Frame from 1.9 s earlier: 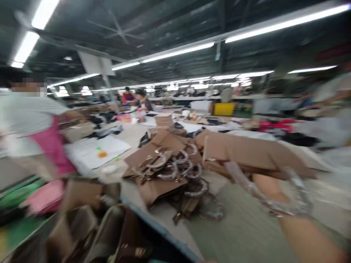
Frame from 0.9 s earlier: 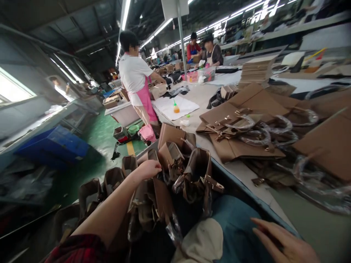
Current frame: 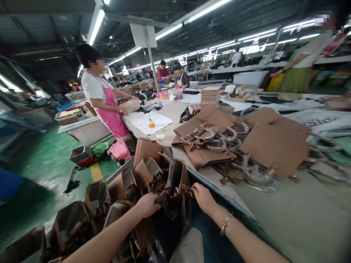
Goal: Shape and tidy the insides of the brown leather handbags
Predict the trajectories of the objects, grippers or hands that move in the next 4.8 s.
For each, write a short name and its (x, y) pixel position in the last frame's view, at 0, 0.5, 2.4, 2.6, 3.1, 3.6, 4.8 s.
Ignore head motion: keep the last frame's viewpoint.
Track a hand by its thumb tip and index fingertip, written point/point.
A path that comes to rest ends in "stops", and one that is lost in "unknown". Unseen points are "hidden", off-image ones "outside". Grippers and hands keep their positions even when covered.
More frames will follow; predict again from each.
brown leather handbag with wrapped handles: (177, 188) (203, 171) (342, 247) outside (318, 215) (297, 213) (290, 213)
left hand: (158, 207)/(158, 204) (175, 140)/(176, 142) unknown
right hand: (192, 188)/(192, 193) (287, 158)/(290, 168) outside unknown

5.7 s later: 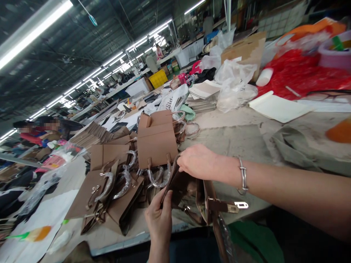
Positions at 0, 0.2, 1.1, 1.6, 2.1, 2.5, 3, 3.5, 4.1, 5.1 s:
brown leather handbag with wrapped handles: (191, 197) (192, 196) (191, 196) (190, 196) (190, 194) (192, 194) (192, 194) (191, 194) (191, 192) (191, 190)
left hand: (170, 193)/(168, 188) (170, 192)/(168, 188) (171, 192)/(171, 188) (172, 191)/(170, 185) (173, 170)/(170, 179) (173, 171)/(170, 180) (177, 169)/(175, 170) (176, 163)/(174, 169) (179, 158)/(175, 163) (180, 162)/(176, 165)
right hand: (182, 167)/(186, 168) (181, 165)/(185, 166) (179, 164)/(183, 164) (180, 163)/(181, 166) (180, 161)/(179, 161) (183, 155)/(182, 157) (182, 156)/(183, 158) (186, 154)/(186, 156) (188, 152)/(186, 140) (185, 158)/(186, 157)

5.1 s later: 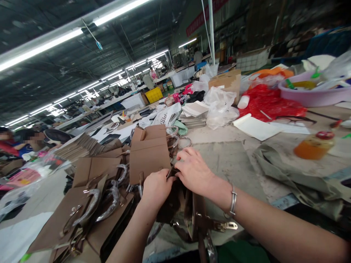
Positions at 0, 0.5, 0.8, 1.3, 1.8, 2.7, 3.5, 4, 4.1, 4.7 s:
brown leather handbag with wrapped handles: (183, 207) (181, 205) (180, 205) (181, 204) (177, 202) (192, 214) (197, 211) (198, 211) (199, 212) (202, 218)
left hand: (173, 177)/(169, 180) (173, 176)/(170, 180) (174, 176)/(168, 182) (173, 172)/(171, 178) (176, 170)/(172, 175) (166, 203)/(158, 198) (186, 186)/(184, 190) (188, 189)/(187, 191) (192, 192)/(191, 192) (198, 195)/(199, 197)
right hand: (177, 172)/(178, 172) (178, 168)/(179, 170) (177, 167)/(179, 168) (178, 167)/(180, 168) (185, 239)/(187, 193) (226, 196)/(205, 168) (204, 188)/(199, 178) (208, 186)/(203, 178) (210, 188)/(205, 185) (214, 194)/(205, 193)

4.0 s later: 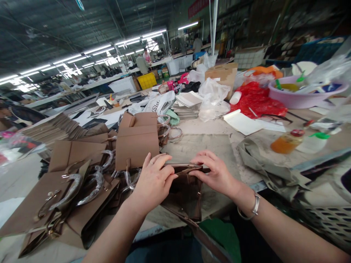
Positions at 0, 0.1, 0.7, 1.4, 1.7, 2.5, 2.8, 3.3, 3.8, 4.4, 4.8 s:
brown leather handbag with wrapped handles: (182, 194) (183, 194) (185, 199) (186, 201) (186, 202) (185, 204) (185, 205) (185, 209) (186, 209) (187, 206) (186, 201)
left hand: (175, 174)/(173, 175) (178, 177)/(177, 177) (183, 179)/(184, 181) (185, 182)/(186, 177) (184, 180)/(183, 187) (182, 181)/(181, 191) (181, 182)/(179, 193) (180, 184)/(180, 195) (179, 186)/(179, 190) (183, 187)/(183, 191) (178, 180)/(180, 185)
right hand: (193, 172)/(190, 164) (195, 174)/(191, 170) (198, 178)/(191, 178) (200, 180)/(194, 178) (201, 181)/(195, 182) (200, 183)/(190, 183) (198, 185)/(188, 184) (199, 187)/(189, 188) (195, 186)/(190, 189) (194, 186)/(189, 186) (190, 181)/(186, 176)

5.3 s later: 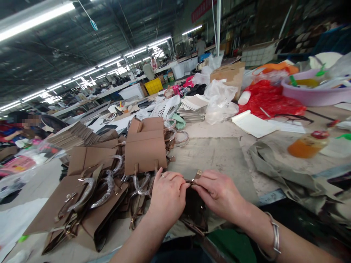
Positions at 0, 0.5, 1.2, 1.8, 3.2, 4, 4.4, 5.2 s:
brown leather handbag with wrapped handles: (191, 207) (187, 210) (185, 210) (183, 213) (185, 212) (189, 211) (187, 211) (184, 212)
left hand: (185, 182)/(186, 187) (180, 184)/(179, 188) (177, 178)/(176, 181) (172, 176)/(170, 180) (173, 174)/(171, 178) (173, 181)/(177, 178) (175, 176)/(177, 180) (168, 183)/(168, 183)
right hand: (195, 185)/(196, 190) (193, 183)/(196, 187) (185, 187)/(194, 185) (193, 184)/(198, 191) (182, 185)/(189, 183) (187, 182)/(192, 186) (180, 181)/(186, 182) (183, 176)/(187, 181)

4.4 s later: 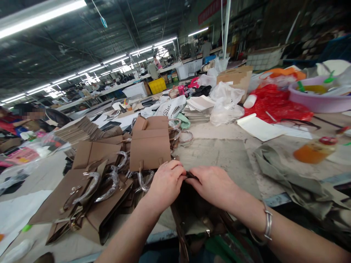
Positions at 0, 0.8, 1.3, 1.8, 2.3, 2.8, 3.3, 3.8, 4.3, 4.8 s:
brown leather handbag with wrapped handles: (195, 209) (192, 209) (191, 211) (191, 210) (185, 209) (187, 211) (189, 209) (187, 209) (188, 210) (183, 213)
left hand: (183, 174)/(184, 178) (176, 180)/(176, 180) (175, 178)/(173, 181) (173, 175)/(171, 179) (169, 180)/(168, 179) (169, 179)/(169, 178) (170, 177)/(170, 180) (168, 177)/(167, 173) (167, 176)/(171, 175) (166, 180)/(169, 175)
right hand: (188, 179)/(193, 180) (191, 174)/(195, 180) (188, 175)/(192, 182) (184, 176)/(187, 179) (183, 172)/(185, 178) (182, 172)/(185, 178) (184, 173)/(186, 179) (177, 172)/(179, 176) stops

